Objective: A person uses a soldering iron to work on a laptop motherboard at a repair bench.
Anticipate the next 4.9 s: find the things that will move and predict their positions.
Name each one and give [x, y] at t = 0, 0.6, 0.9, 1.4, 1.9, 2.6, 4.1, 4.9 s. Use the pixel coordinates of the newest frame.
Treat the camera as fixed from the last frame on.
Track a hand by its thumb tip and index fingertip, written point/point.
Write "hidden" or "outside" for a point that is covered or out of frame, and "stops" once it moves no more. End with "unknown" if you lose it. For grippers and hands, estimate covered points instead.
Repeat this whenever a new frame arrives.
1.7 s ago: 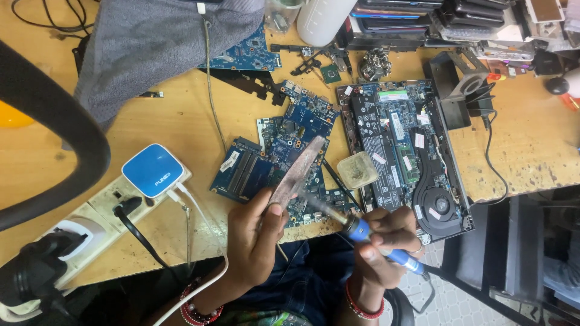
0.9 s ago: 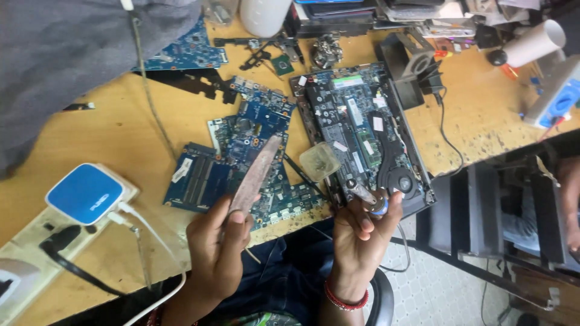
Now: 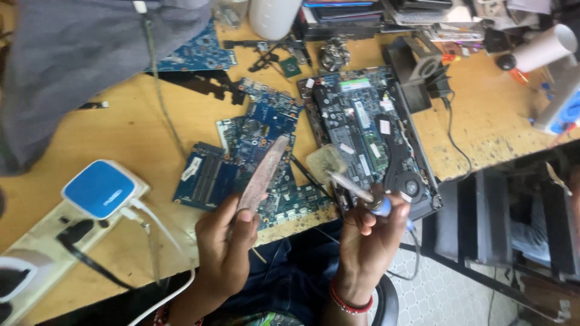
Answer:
blue-handled soldering iron: [378, 205] [327, 228] [371, 214] [388, 212] [382, 208] [371, 206] [405, 182] [360, 173]
flat metal file: [262, 177] [270, 171] [275, 175] [192, 113] [200, 107] stops
blue L-shaped laptop motherboard: [247, 153] [247, 153] [247, 153] [247, 153] [247, 153] [247, 153] [274, 137] [252, 144]
left hand: [246, 213]/[269, 201] [237, 217]/[252, 230] [238, 222]/[250, 232] [262, 207]/[201, 160] [262, 291]/[245, 243] [229, 279]/[221, 222] [253, 211]/[221, 172] [248, 212]/[238, 181]
right hand: [401, 209]/[391, 205] [342, 245]/[351, 233] [387, 235]/[390, 229] [407, 237]/[409, 230] [403, 231]/[404, 224] [390, 225]/[389, 221] [402, 206]/[419, 206] [367, 190]/[379, 190]

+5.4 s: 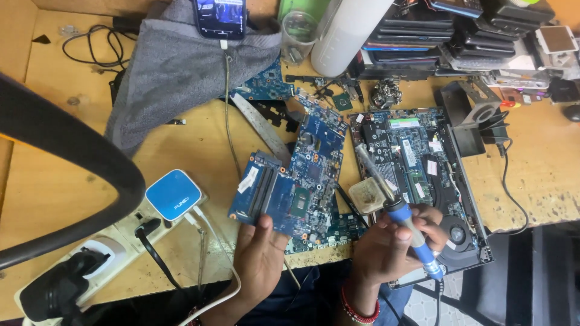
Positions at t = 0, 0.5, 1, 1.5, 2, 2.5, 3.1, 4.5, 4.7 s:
left hand: [268, 223]/[267, 195] [290, 230]/[280, 215] [294, 230]/[280, 255] [290, 228]/[271, 236] [290, 231]/[264, 258] [296, 232]/[296, 211] [294, 230]/[294, 217] [290, 229]/[293, 208] [290, 228]/[287, 200]
right hand: [406, 232]/[418, 228] [406, 231]/[414, 224] [403, 231]/[414, 223] [404, 228]/[413, 221] [405, 227]/[414, 222] [403, 224]/[412, 218] [403, 224]/[411, 218] [407, 229]/[416, 222] [406, 228]/[415, 224]

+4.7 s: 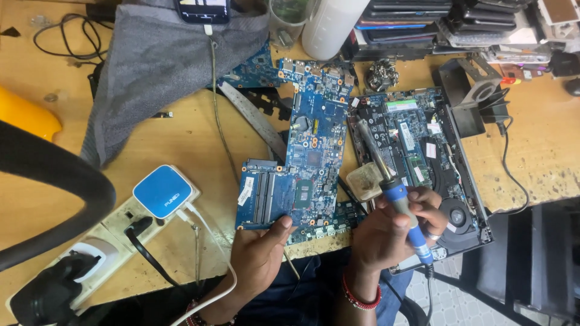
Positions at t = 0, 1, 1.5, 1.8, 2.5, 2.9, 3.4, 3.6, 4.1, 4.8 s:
blue-handled soldering iron: [394, 190] [374, 208] [372, 213] [371, 213] [369, 211] [383, 211] [413, 201] [414, 200] [408, 197] [398, 211]
blue L-shaped laptop motherboard: [303, 159] [311, 165] [311, 167] [311, 168] [311, 168] [312, 168] [309, 167] [308, 168] [309, 169] [324, 181]
left hand: [286, 221]/[282, 192] [285, 227]/[278, 198] [286, 228]/[271, 188] [285, 228]/[271, 189] [286, 228]/[274, 192] [286, 228]/[274, 192] [286, 227]/[271, 188] [284, 226]/[268, 187] [284, 227]/[266, 187] [289, 230]/[283, 207]
right hand: [404, 217]/[414, 212] [382, 228]/[397, 224] [382, 232]/[396, 228] [382, 233]/[396, 228] [380, 232]/[393, 226] [397, 228]/[406, 223] [419, 225]/[421, 223] [420, 225]/[421, 221] [413, 225]/[416, 218] [406, 241]/[411, 229]

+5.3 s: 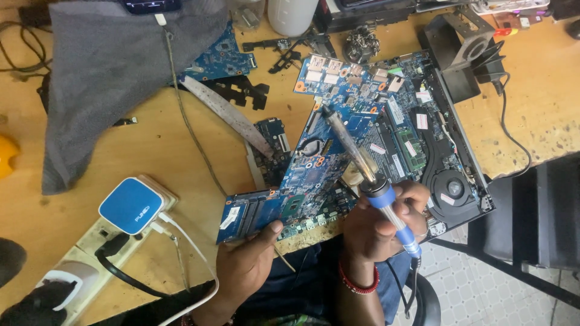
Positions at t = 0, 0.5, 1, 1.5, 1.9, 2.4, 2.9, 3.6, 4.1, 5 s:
blue-handled soldering iron: [380, 193] [379, 192] [380, 193] [381, 196] [387, 198] [420, 185] [405, 191] [393, 194] [389, 193] [381, 190]
right hand: [390, 227]/[395, 210] [390, 226]/[393, 210] [392, 226]/[395, 207] [395, 230]/[399, 210] [406, 234]/[409, 215] [425, 223]/[431, 213] [404, 218]/[419, 215] [400, 221]/[410, 211] [397, 221]/[409, 211] [391, 216]/[400, 206]

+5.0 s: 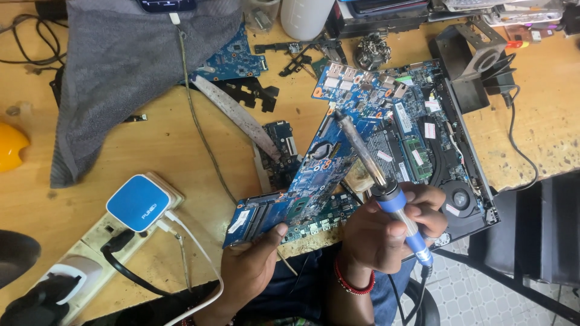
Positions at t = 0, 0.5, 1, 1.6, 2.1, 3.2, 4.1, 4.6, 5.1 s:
right hand: [400, 224]/[409, 215] [399, 224]/[406, 217] [399, 225]/[405, 216] [400, 228]/[407, 223] [402, 228]/[407, 220] [410, 232]/[415, 223] [404, 228]/[411, 228] [409, 231]/[414, 224] [410, 231]/[416, 226]

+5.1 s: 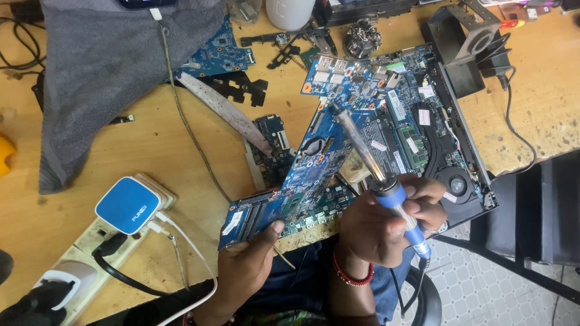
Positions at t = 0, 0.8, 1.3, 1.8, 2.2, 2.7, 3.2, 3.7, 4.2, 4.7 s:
blue-handled soldering iron: [390, 193] [384, 195] [383, 195] [388, 195] [386, 193] [384, 192] [383, 193] [385, 194] [394, 196] [409, 197]
right hand: [400, 221]/[407, 216] [392, 220]/[401, 218] [392, 221]/[401, 220] [398, 217]/[406, 220] [397, 219]/[404, 216] [395, 218]/[402, 216] [395, 219]/[401, 217] [395, 219]/[402, 218] [407, 226]/[412, 221] [425, 228]/[428, 216]

